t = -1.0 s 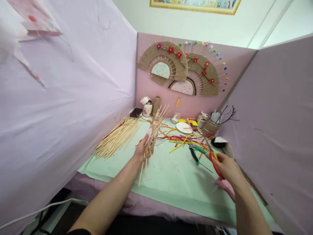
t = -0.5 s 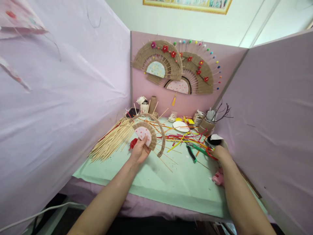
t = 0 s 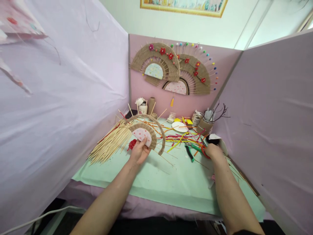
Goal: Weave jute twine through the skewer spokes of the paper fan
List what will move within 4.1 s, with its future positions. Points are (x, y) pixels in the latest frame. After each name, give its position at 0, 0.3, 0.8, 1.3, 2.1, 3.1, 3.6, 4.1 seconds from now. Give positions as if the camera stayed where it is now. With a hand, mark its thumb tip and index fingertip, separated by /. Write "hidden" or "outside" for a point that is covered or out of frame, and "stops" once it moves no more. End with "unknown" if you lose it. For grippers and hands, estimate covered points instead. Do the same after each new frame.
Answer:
paper fan with skewer spokes and red tassel: (144, 134) (145, 133) (145, 133) (145, 155) (151, 160) stops
red and yellow handled scissors: (205, 149) (207, 150) (207, 150) (207, 150) (207, 150) (207, 150) (207, 150) (212, 150)
left hand: (146, 137)/(144, 131) (147, 138)/(144, 132) (147, 139)/(145, 133) (148, 160)/(147, 156) (148, 165)/(153, 170) (155, 120)/(155, 122) (158, 123)/(158, 124) (152, 122)/(150, 124)
right hand: (203, 148)/(207, 150) (191, 141)/(192, 142) (176, 140)/(175, 143) (182, 138)/(180, 140) (161, 129)/(158, 127) (158, 120)/(158, 121) (199, 137)/(201, 139) (207, 148)/(213, 150)

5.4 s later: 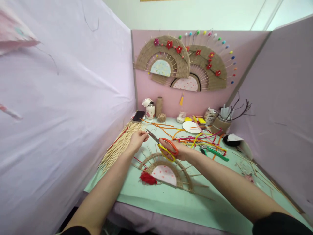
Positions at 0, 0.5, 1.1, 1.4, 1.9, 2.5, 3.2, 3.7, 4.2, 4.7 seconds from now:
red and yellow handled scissors: (164, 146) (191, 140) (219, 150) (229, 154) stops
ball of jute twine: (161, 118) (161, 118) (161, 118) (161, 118) (161, 118) (161, 112) (158, 128) (162, 132) (163, 132) (163, 135)
length of jute twine: (148, 129) (151, 136) (153, 138) (151, 135) (149, 131) (152, 127) hidden hidden hidden hidden
left hand: (149, 134)/(148, 134) (148, 148)/(146, 150) (139, 184)/(149, 180) (162, 140)/(163, 141) (163, 139)/(164, 141) (158, 137)/(160, 135) (155, 131)/(153, 124) (160, 136)/(156, 126) (161, 137)/(158, 131) (160, 141)/(163, 136)
right hand: (159, 139)/(162, 150) (184, 136)/(186, 143) unknown

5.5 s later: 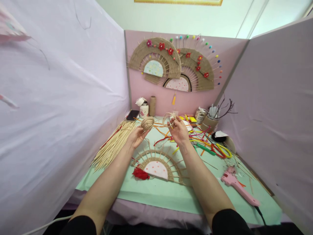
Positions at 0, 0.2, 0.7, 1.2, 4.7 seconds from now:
ball of jute twine: (147, 123) (146, 122) (156, 109) (173, 121) (173, 121)
length of jute twine: (170, 119) (172, 118) (191, 119) (186, 125) hidden
left hand: (144, 129)/(144, 124) (143, 128)/(144, 123) (154, 111)/(155, 108) (163, 120)/(163, 118) (168, 184)/(173, 172)
right hand: (174, 121)/(178, 117) (177, 119)/(181, 115) (192, 118)/(199, 113) (189, 123)/(194, 120) unknown

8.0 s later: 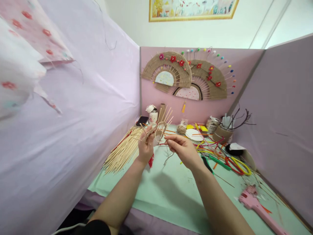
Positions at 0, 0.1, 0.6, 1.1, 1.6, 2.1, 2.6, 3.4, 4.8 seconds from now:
paper fan with skewer spokes and red tassel: (156, 132) (158, 133) (174, 152) (177, 154) (178, 155) (178, 151) (176, 150) (173, 146) (160, 142)
length of jute twine: (168, 151) (166, 152) (185, 162) (189, 162) (186, 160) hidden hidden hidden (185, 162)
left hand: (152, 136)/(151, 126) (156, 140)/(155, 129) (182, 161)/(188, 153) (182, 164)/(190, 158) (173, 156)/(171, 156) (180, 155)/(186, 162) (179, 155)/(180, 167) (174, 152)/(176, 150) (160, 147)/(167, 139)
right hand: (168, 141)/(165, 138) (169, 145)/(167, 143) (185, 161)/(185, 161) (195, 153)/(188, 153) (192, 155)/(187, 153) (194, 157)/(189, 152) (191, 161)/(185, 155) (186, 162)/(181, 154) (192, 156)/(193, 156)

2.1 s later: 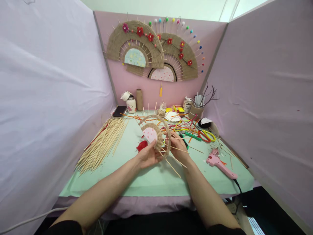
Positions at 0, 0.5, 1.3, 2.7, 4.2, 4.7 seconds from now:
paper fan with skewer spokes and red tassel: (154, 135) (153, 135) (149, 131) (135, 130) (144, 135) (147, 137)
length of jute twine: hidden hidden hidden (162, 144) (157, 150) (160, 150)
left hand: (157, 138)/(163, 143) (156, 138)/(158, 149) (151, 137)/(153, 135) (136, 135)/(143, 126) (143, 139)/(152, 136) (146, 139)/(154, 135)
right hand: (169, 137)/(165, 134) (166, 142)/(161, 138) (161, 143)/(157, 137) (167, 137)/(168, 137) (157, 150)/(153, 149) (163, 141)/(160, 139)

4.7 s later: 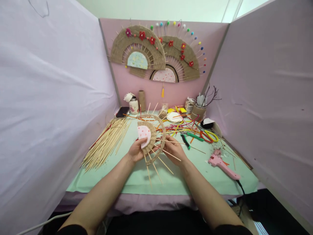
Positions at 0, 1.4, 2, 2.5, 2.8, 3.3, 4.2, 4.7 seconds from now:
length of jute twine: (161, 149) (162, 144) (167, 156) (169, 154) (169, 154) (167, 154) (167, 170) hidden
pink hot glue gun: (222, 166) (222, 166) (222, 166) (218, 159) (216, 156) (195, 147) (163, 140) (158, 147)
left hand: (148, 139)/(156, 135) (148, 134)/(155, 135) (148, 138)/(155, 137) (146, 136)/(152, 135) (146, 136)/(151, 134) (147, 137)/(152, 136) (147, 134)/(152, 139) (147, 134)/(149, 144)
right hand: (164, 141)/(161, 138) (169, 138)/(168, 140) (175, 150)/(172, 141) (218, 164)/(224, 161) (216, 159)/(217, 157) (196, 154)/(188, 148) (165, 147)/(157, 148) (159, 154)/(153, 158)

